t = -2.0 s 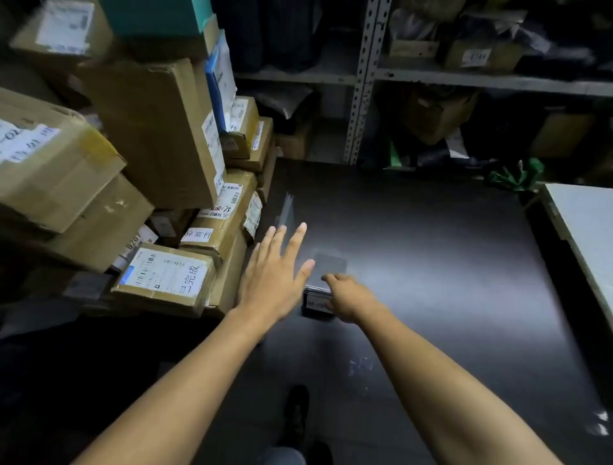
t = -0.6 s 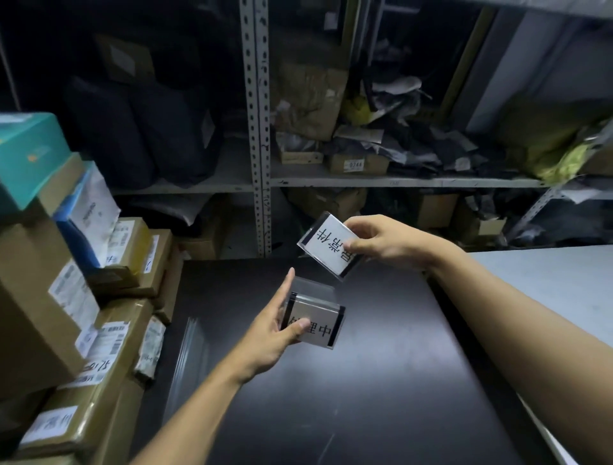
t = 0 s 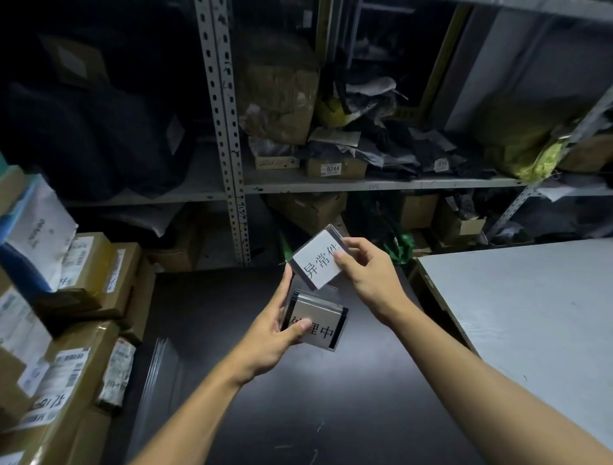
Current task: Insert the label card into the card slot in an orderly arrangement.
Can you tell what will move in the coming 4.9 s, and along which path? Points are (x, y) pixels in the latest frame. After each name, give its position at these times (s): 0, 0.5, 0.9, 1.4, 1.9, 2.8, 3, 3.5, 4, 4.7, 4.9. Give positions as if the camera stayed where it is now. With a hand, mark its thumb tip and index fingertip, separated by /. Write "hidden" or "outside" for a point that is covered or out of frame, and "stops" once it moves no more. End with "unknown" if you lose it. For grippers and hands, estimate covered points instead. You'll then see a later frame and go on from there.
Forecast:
acrylic label card 异常件: (319, 258) (345, 272) (377, 284) (369, 296) stops
acrylic label card 已完成: hidden hidden hidden hidden hidden (284, 257) (278, 266) (330, 276) (325, 294) (320, 297) (320, 297)
acrylic label card 处理中: (315, 321) (332, 315) (323, 275) (332, 269) (332, 268) (267, 333) (252, 333) (263, 313) (292, 282) (280, 282) (261, 288)
left hand: (311, 321)/(289, 264) (328, 314)/(315, 266) (321, 276)/(321, 263) (331, 269)/(328, 259) (333, 268)/(326, 256) (266, 330)/(244, 276) (252, 330)/(229, 276) (262, 311)/(243, 268) (291, 284)/(274, 254) (278, 283)/(261, 253) (261, 289)/(241, 252)
right hand: (335, 254)/(335, 242) (359, 272)/(363, 258) (386, 278)/(387, 270) (381, 290)/(380, 285) (371, 255)/(362, 243) (292, 269)/(296, 235) (289, 267)/(285, 241) (335, 267)/(324, 259) (329, 289)/(321, 287) (314, 251)/(302, 246) (273, 264)/(263, 266)

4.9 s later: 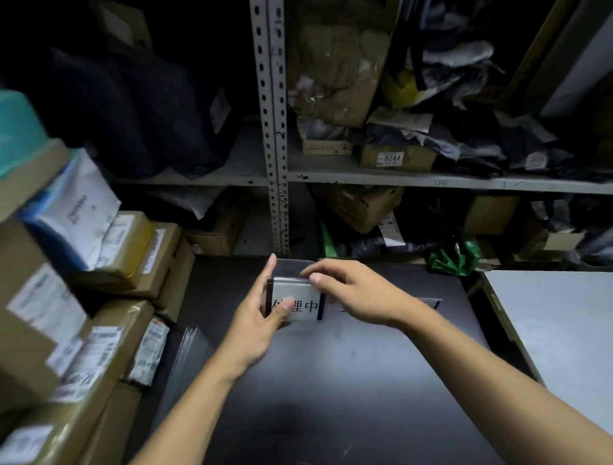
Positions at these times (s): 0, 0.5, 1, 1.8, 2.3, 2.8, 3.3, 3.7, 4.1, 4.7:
acrylic label card 待处理: hidden (245, 297) (236, 282) (253, 275) (295, 300) stops
acrylic label card 处理中: (295, 300) (209, 392) (200, 401) (221, 331) (222, 295) (229, 299) (224, 299) stops
left hand: (295, 301)/(276, 255) (217, 378)/(191, 305) (213, 386)/(177, 306) (221, 326)/(200, 274) (225, 288)/(203, 253) (227, 298)/(208, 261) (218, 280)/(209, 278) (215, 282)/(208, 272) (214, 288)/(208, 275) (264, 282)/(259, 269)
right hand: (312, 274)/(300, 274) (253, 278)/(247, 274) (230, 320)/(270, 241) (268, 267)/(270, 256) (307, 295)/(308, 292) (292, 285)/(293, 272) (235, 279)/(244, 277) (232, 280)/(244, 279) (232, 287)/(244, 281) (308, 278)/(318, 269)

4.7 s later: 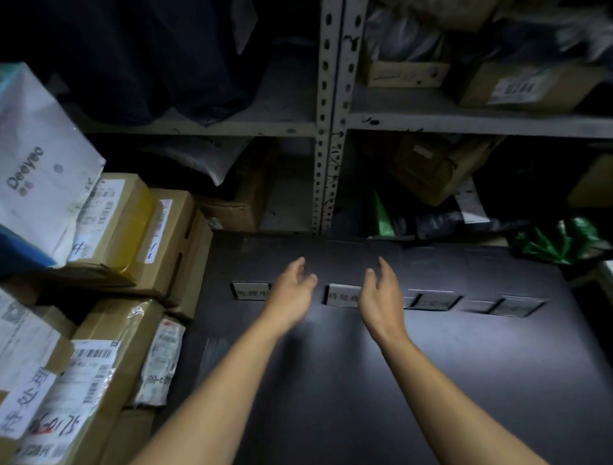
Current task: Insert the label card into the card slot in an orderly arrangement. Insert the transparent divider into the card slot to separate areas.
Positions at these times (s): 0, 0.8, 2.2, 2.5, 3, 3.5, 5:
transparent divider: hidden hidden hidden hidden outside outside (299, 376)
left hand: (311, 276)/(301, 256) (337, 309)/(319, 275) (343, 341)/(335, 305) outside/(197, 427) outside outside (311, 442)/(296, 390)
right hand: (371, 271)/(381, 256) (394, 287)/(395, 270) (386, 346)/(382, 311) outside/(244, 426) outside outside (306, 376)/(317, 334)

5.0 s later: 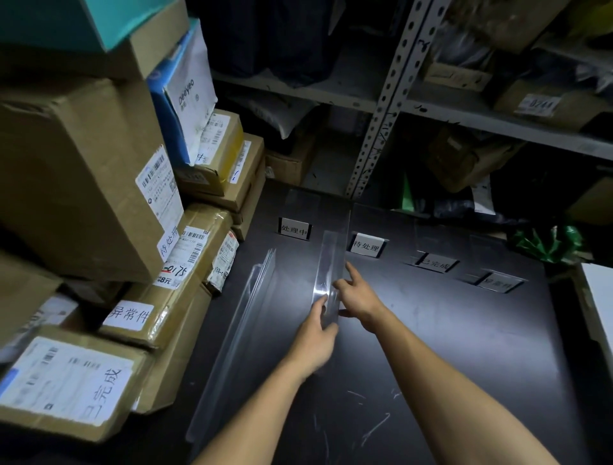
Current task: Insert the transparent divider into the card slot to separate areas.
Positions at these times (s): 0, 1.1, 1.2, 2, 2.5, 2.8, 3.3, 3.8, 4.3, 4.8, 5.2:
transparent divider: hidden (244, 330) (244, 331) (294, 326) (304, 400) (309, 399) (312, 397) (308, 397) (304, 401) stops
transparent divider: hidden hidden hidden hidden hidden hidden hidden hidden hidden (222, 347) (200, 315)
left hand: (333, 322)/(326, 291) (216, 390)/(225, 354) (206, 386)/(219, 349) (260, 433)/(266, 373) outside/(309, 432) outside/(313, 433) outside/(317, 426) outside/(309, 420) (249, 392)/(256, 359) (218, 383)/(230, 360) (182, 356)/(188, 309)
right hand: (335, 282)/(345, 261) (203, 390)/(236, 346) (205, 387)/(234, 345) (281, 346)/(285, 319) (310, 420)/(306, 407) (316, 424)/(330, 396) (323, 386)/(323, 371) (320, 388)/(320, 388) (266, 363)/(274, 342) (216, 361)/(235, 339) (217, 359)/(224, 347)

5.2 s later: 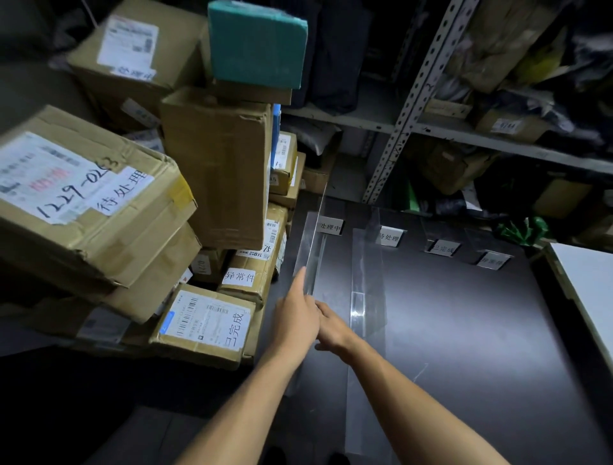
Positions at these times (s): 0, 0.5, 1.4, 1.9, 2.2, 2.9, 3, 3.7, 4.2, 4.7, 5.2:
transparent divider: (308, 264) (383, 225) (428, 279) (427, 284) (435, 290) (431, 299) stops
transparent divider: hidden hidden hidden hidden hidden (303, 300) (302, 304) (310, 255) (415, 277) (433, 375) (430, 383)
left hand: (302, 290)/(300, 260) (387, 257)/(391, 223) (457, 295)/(452, 272) (459, 302)/(449, 278) (451, 288)/(442, 266) (313, 327)/(297, 303) (312, 332)/(301, 310) (316, 288)/(315, 255) (464, 318)/(457, 284) (482, 414)/(472, 374) (477, 431)/(469, 392)
right hand: (308, 307)/(305, 304) (415, 207)/(401, 209) (450, 256)/(437, 249) (451, 263)/(439, 258) (467, 254)/(462, 247) (321, 304)/(321, 292) (310, 315)/(312, 299) (330, 277)/(325, 280) (455, 262)/(442, 251) (477, 361)/(468, 369) (475, 374)/(455, 366)

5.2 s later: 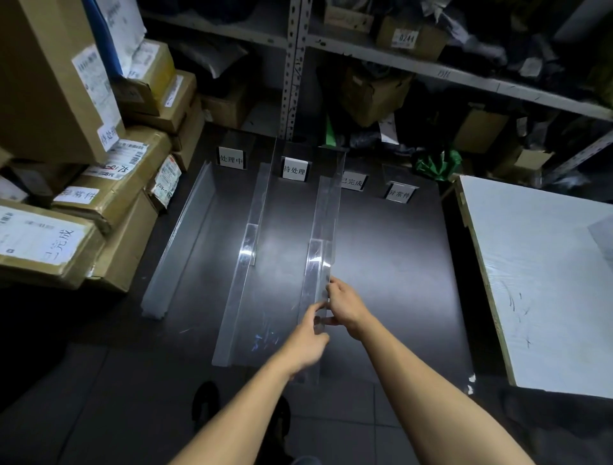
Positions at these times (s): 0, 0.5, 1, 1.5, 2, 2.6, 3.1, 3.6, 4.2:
transparent divider: hidden hidden hidden (169, 227) (161, 201) (215, 136) (390, 182) (390, 219) (389, 227)
left hand: (323, 335)/(326, 304) (329, 328)/(325, 296) (222, 239)/(225, 222) (172, 255)/(166, 232) (129, 230)/(137, 205) (205, 170)/(213, 138) (405, 212)/(409, 180) (402, 241)/(404, 216) (403, 252)/(402, 227)
right hand: (333, 287)/(315, 280) (333, 289)/(323, 290) (252, 216)/(257, 203) (165, 232)/(185, 220) (153, 223)/(174, 220) (224, 125)/(240, 121) (402, 174)/(395, 160) (402, 202)/(397, 194) (401, 210)/(395, 203)

